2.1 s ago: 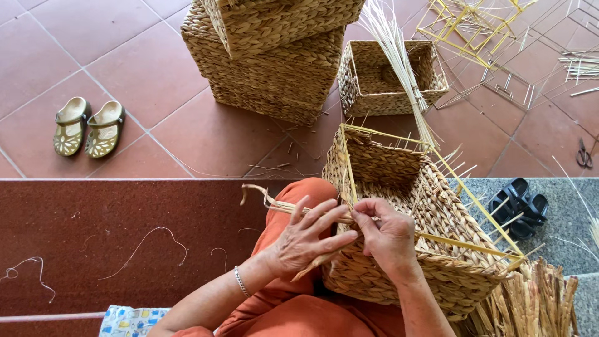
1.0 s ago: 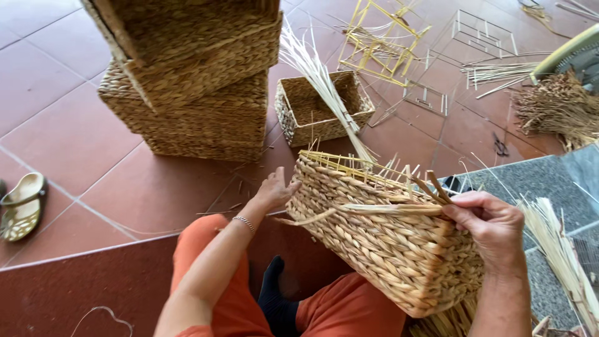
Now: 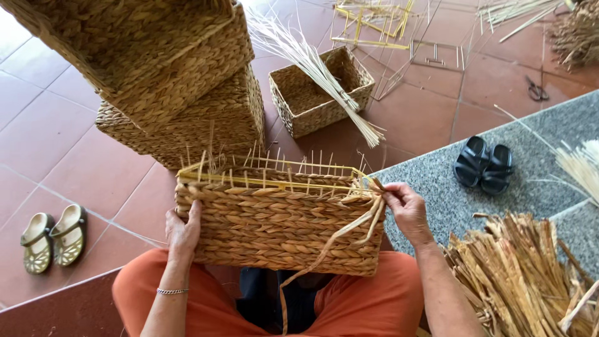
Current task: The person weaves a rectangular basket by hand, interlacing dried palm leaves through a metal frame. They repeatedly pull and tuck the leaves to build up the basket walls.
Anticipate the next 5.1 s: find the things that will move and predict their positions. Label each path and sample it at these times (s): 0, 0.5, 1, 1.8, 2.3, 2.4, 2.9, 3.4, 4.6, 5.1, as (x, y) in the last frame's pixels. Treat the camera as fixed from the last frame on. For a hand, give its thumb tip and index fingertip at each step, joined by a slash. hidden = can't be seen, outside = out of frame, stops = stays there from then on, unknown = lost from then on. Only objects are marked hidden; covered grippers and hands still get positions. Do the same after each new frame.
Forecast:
unfinished woven basket with yellow frame: (279, 217) (275, 224) (271, 239) (275, 241) (272, 246) (273, 244) (276, 245) (277, 242) (272, 246) (269, 245)
pale dried leaf strand: (329, 243) (318, 244) (349, 254) (366, 266) (360, 267) (360, 267) (360, 267) (360, 267) (364, 268) (315, 280)
long tan dried leaf strand: hidden hidden hidden hidden hidden hidden hidden (354, 262) (251, 240) (253, 258)
left hand: (197, 204)/(181, 210) (193, 220)/(154, 207) (352, 215)/(352, 199) (339, 226)/(344, 219) (346, 225)/(341, 228) (346, 228)/(341, 228) (348, 230)/(346, 225) (308, 222)/(325, 229) (354, 233)/(363, 214) (339, 231)/(343, 231)
right hand: (385, 192)/(383, 188) (366, 195)/(366, 185) (370, 215)/(368, 209) (361, 220)/(362, 214) (396, 230)/(397, 228) (428, 243)/(428, 245) (451, 269)/(456, 270) (382, 228)/(379, 234) (362, 215)/(366, 212) (360, 220)/(355, 212)

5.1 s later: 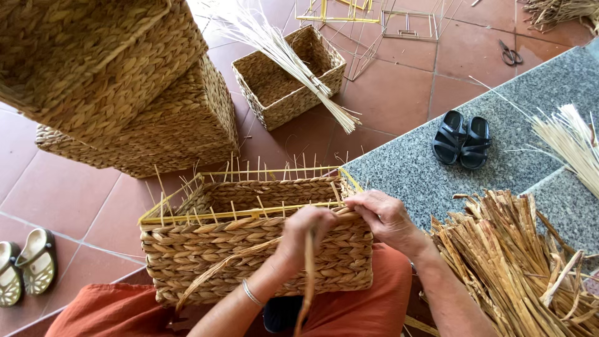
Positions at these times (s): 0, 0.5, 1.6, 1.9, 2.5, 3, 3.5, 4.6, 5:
long tan dried leaf strand: (239, 255) (233, 264) (331, 231) (309, 254) (247, 258) (264, 225) (275, 247) (257, 248) (226, 258)
left hand: (333, 221)/(337, 220) (341, 201)/(338, 194) (313, 242)/(314, 239) (294, 227)/(298, 220) (293, 229)/(300, 221) (332, 205)/(332, 200) (334, 230)/(335, 225) (324, 247)/(315, 236) (285, 218)/(291, 207)
right hand: (354, 209)/(348, 201) (356, 209)/(352, 201) (344, 204)/(353, 206) (344, 199)/(356, 193) (347, 215)/(343, 208) (349, 211)/(343, 204) (340, 205)/(339, 200) (334, 210)/(323, 205) (330, 217)/(326, 205)

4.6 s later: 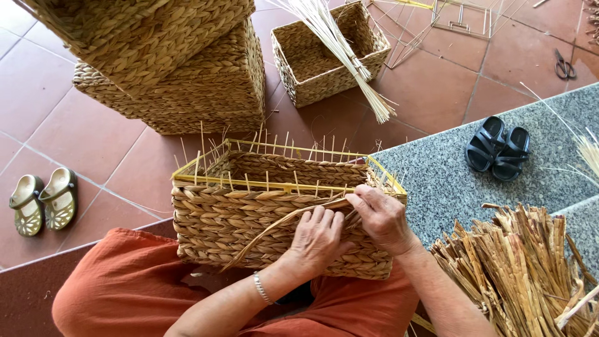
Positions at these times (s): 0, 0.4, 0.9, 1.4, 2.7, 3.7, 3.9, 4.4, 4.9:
long tan dried leaf strand: (276, 225) (247, 229) (270, 226) (283, 178) hidden hidden hidden hidden hidden
long brown dried leaf strand: hidden hidden hidden hidden hidden (354, 295) (267, 262) (218, 204) (239, 214)
left hand: (343, 234)/(336, 221) (310, 199)/(318, 189) (343, 195)/(344, 191) (332, 214)/(343, 198) (311, 211)/(310, 208) (325, 235)/(336, 235) (162, 184)/(191, 186) (314, 198)/(316, 195) (343, 207)/(344, 202)
right hand: (360, 198)/(350, 192) (355, 205)/(354, 192) (365, 196)/(361, 187) (353, 204)/(350, 195) (404, 222)/(408, 219) (347, 259)/(347, 251) (360, 216)/(360, 207) (352, 202)/(353, 196) (356, 208)/(354, 203)

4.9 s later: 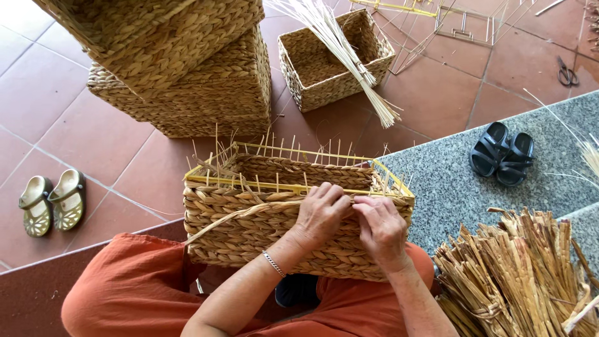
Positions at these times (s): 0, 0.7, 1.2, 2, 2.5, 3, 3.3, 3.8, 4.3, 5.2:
long brown dried leaf strand: (243, 212) (244, 229) (246, 192) (256, 214) (248, 210) (303, 261) (301, 260) (237, 222) (253, 226) (276, 257)
left hand: (346, 206)/(347, 201) (294, 227)/(304, 212) (323, 211)/(331, 198) (342, 200)/(336, 206) (322, 208)/(328, 194) (295, 214)/(288, 221) (307, 224)/(296, 215) (297, 210)/(300, 200) (324, 238)/(333, 225) (298, 209)/(294, 191)
right hand: (359, 207)/(357, 202) (353, 202)/(344, 194) (353, 200)/(348, 192) (353, 198)/(349, 193) (345, 208)/(341, 200) (340, 196)/(346, 196) (338, 192)/(340, 186) (335, 212)/(330, 196) (339, 200)/(337, 194) (328, 206)/(326, 200)

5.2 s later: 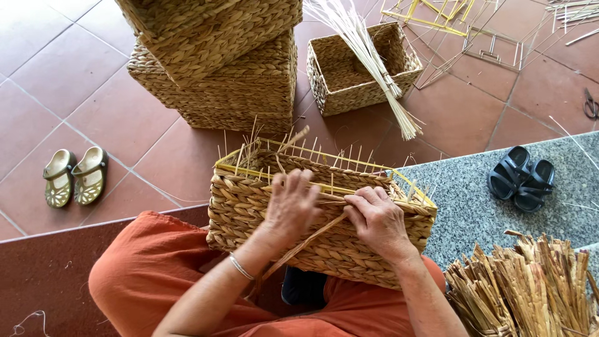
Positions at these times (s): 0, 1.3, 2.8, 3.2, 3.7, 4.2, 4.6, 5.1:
unfinished woven basket with yellow frame: (318, 215) (321, 215) (324, 210) (325, 209) (331, 210) (332, 215) (329, 212) (335, 207)
long brown dried leaf strand: (295, 249) (215, 194) (200, 191) (194, 191) (196, 194) (254, 228) (270, 230) (295, 212)
left hand: (318, 206)/(318, 187) (317, 242)/(316, 221) (293, 192)/(294, 182) (287, 210)/(281, 216) (298, 236)/(299, 220) (211, 245)/(196, 242) (196, 238)/(201, 230) (276, 178)/(288, 167)
right hand: (351, 206)/(350, 199) (347, 194)/(344, 189) (340, 196)/(345, 193) (346, 186)/(349, 189) (346, 189)/(341, 186) (341, 210)/(335, 192) (337, 206)/(330, 195) (337, 209)/(341, 205)

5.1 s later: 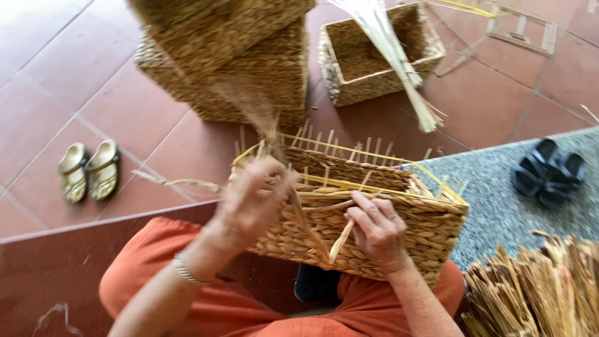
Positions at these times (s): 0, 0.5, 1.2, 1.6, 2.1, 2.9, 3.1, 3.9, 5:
long brown dried leaf strand: (304, 220) (349, 178) (366, 186) (361, 187) (361, 240) (353, 204) (339, 190) (280, 164) (330, 174)
left hand: (283, 184)/(296, 174) (336, 222)/(348, 199) (336, 182)/(345, 180) (343, 198)/(349, 200) (339, 196)/(337, 192) (351, 195)/(354, 199) (337, 184)/(328, 187) (297, 177)/(288, 179) (324, 158)/(321, 166)
right hand: (347, 213)/(351, 209) (352, 214)/(351, 207) (333, 218)/(350, 215) (339, 216)/(351, 215) (356, 219)/(364, 216) (355, 209)/(361, 208) (349, 211)/(368, 193) (371, 202)/(372, 190) (371, 198)/(372, 188)

